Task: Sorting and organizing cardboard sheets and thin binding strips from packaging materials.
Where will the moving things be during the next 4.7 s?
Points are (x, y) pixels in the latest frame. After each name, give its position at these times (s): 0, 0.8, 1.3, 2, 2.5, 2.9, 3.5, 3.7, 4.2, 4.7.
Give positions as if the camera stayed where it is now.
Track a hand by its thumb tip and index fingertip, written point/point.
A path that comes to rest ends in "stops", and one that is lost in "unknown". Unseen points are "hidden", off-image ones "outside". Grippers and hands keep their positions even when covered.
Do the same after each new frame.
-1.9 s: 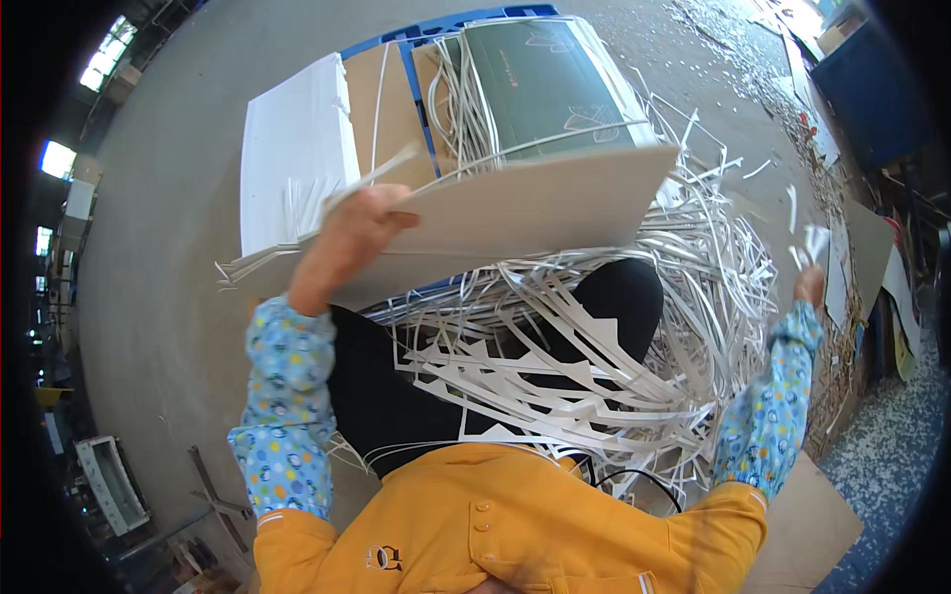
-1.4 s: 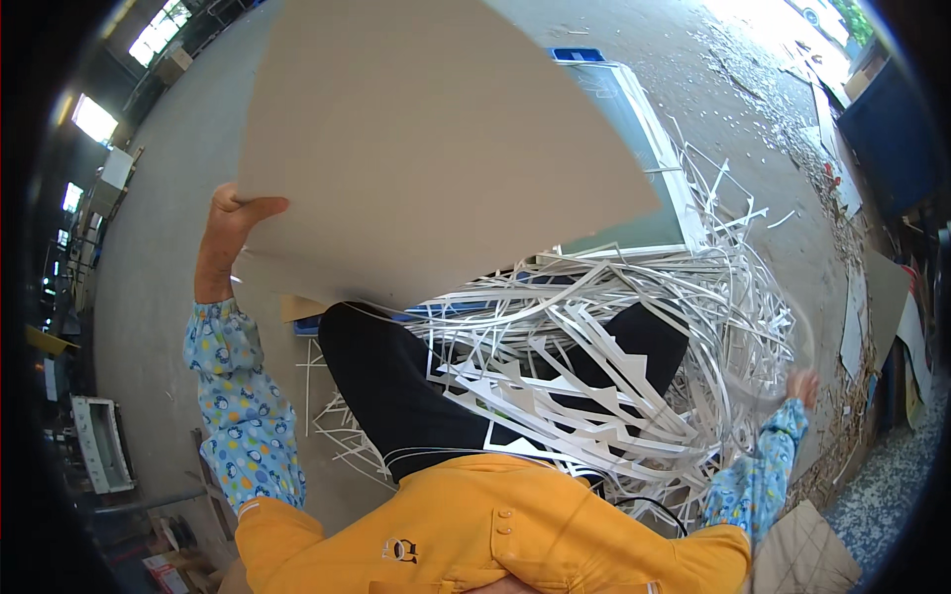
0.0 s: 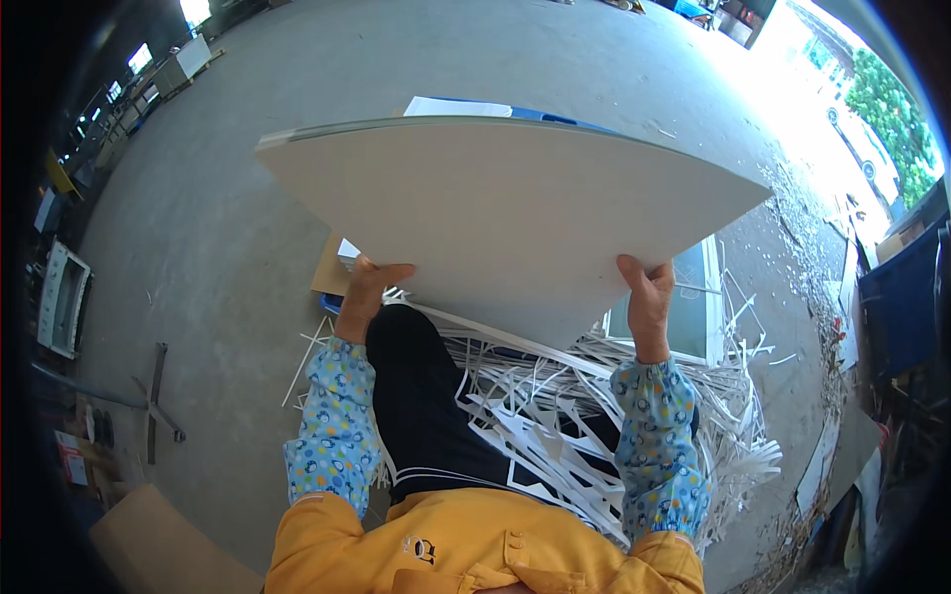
white-backed cardboard sheets: (513, 215) (510, 198) (475, 131) (478, 221) (511, 295) (496, 314) (498, 319) (492, 271) (498, 312) (497, 310)
bunch of thin white trim strips: hidden hidden hidden hidden hidden (396, 232) (381, 238) (379, 237) (374, 237) (371, 237)
left hand: (408, 262)/(406, 243) (422, 259)/(422, 250) (367, 218)/(374, 203) (411, 255)/(405, 254) (452, 264)/(468, 218) (445, 284)/(446, 276) (433, 285)/(433, 278) (424, 228)/(423, 221) (436, 277)/(430, 272) (434, 283)/(425, 276)
right hand: (627, 249)/(633, 237) (607, 267)/(613, 253) (631, 195)/(637, 180) (589, 219)/(614, 228) (575, 297)/(600, 302) (568, 322)/(582, 315) (777, 372)/(768, 371) (802, 454)/(798, 461) (732, 357)/(740, 339) (697, 314)/(674, 297)

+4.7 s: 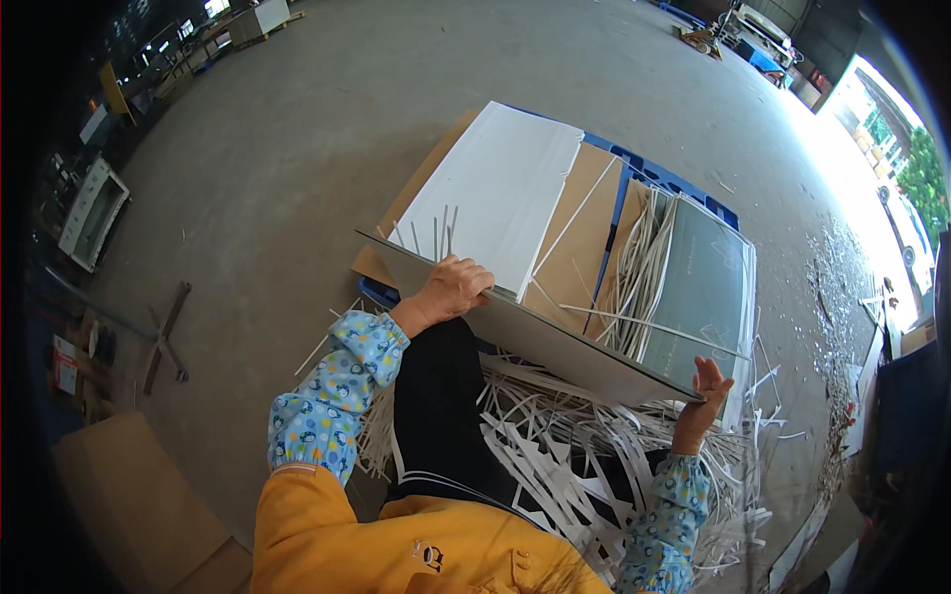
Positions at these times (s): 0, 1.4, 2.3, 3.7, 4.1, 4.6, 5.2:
white-backed cardboard sheets: (542, 339) (528, 333) (523, 315) (697, 298) (657, 279) (624, 270) (543, 164)
bunch of thin white trim strips: (431, 238) (419, 236) (420, 236) (402, 266) (405, 396) (391, 387) (391, 387)
left hand: (485, 298)/(477, 290) (453, 291)/(445, 281) (419, 270)/(409, 262) (445, 319)/(436, 302) (380, 391)/(372, 387) (483, 268)/(455, 228) (489, 254)/(496, 245)
right hand: (730, 382)/(711, 360) (662, 337)/(684, 322) (599, 331)/(617, 335) (813, 341)/(828, 358) (775, 304)/(792, 308) (776, 251)/(804, 261) (546, 15)/outside

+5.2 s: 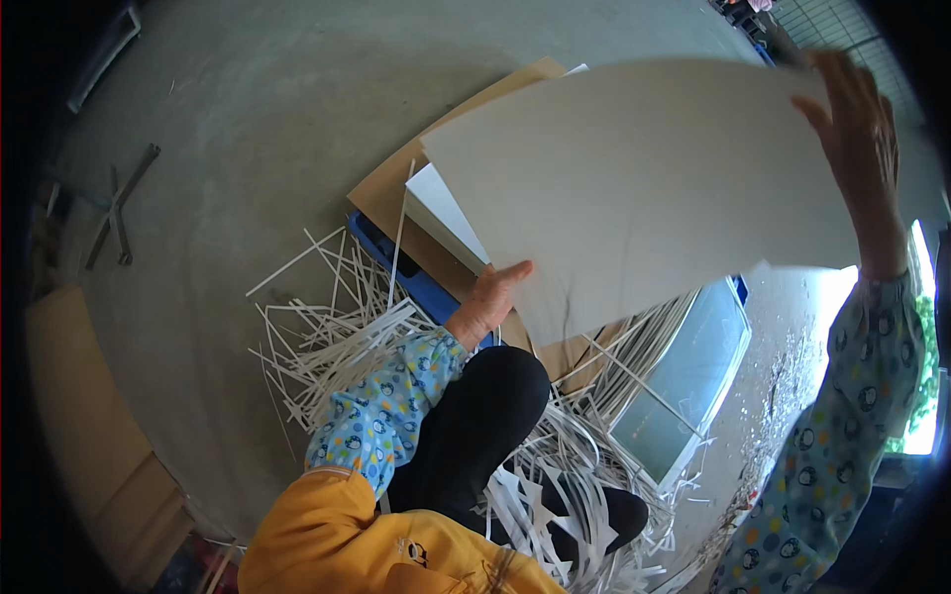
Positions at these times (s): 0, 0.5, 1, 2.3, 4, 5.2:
white-backed cardboard sheets: (632, 186) (535, 186) (538, 179) stops
left hand: (533, 267)/(539, 253) (504, 261)/(505, 260) (455, 217)/(455, 211) (380, 234)/(370, 216) (506, 331)/(504, 326) unknown
right hand: (802, 93)/(810, 65) (573, 315)/(568, 325) (560, 287)/(562, 292) (603, 347)/(626, 335) (614, 427)/(612, 426) (636, 429)/(632, 427)

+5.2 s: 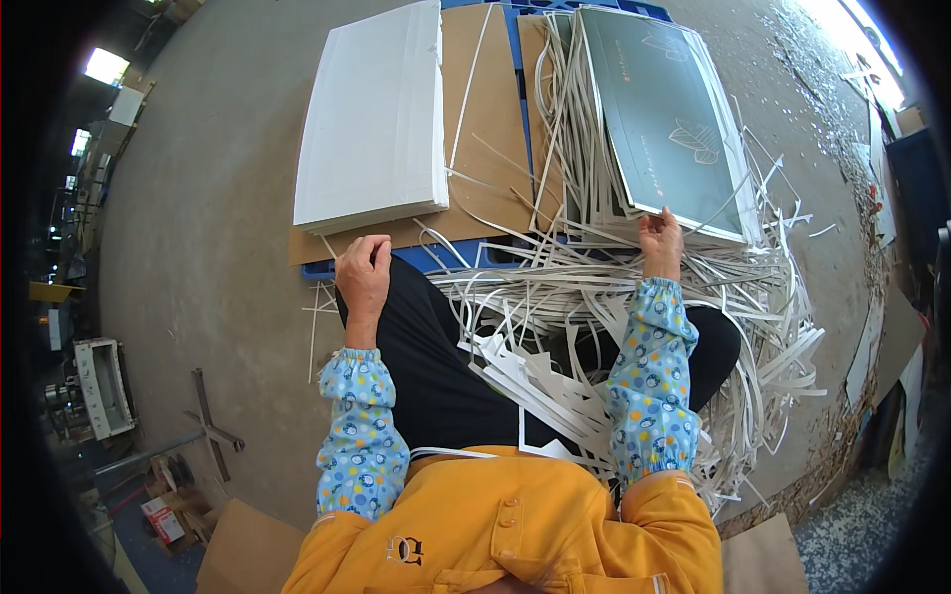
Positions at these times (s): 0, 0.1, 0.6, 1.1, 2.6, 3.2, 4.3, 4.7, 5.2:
green printed cardboard sheets: (658, 119) (657, 121) (658, 120) (658, 114) (615, 141) (625, 116) (612, 73) outside (419, 6)
right hand: (666, 206)/(664, 208) (659, 210)/(658, 214) (665, 215)/(662, 219) (676, 196)/(672, 201) (695, 245)/(704, 259) (738, 192)/(738, 179) (627, 223)/(637, 206) (604, 270)/(620, 226) (557, 276)/(567, 231)

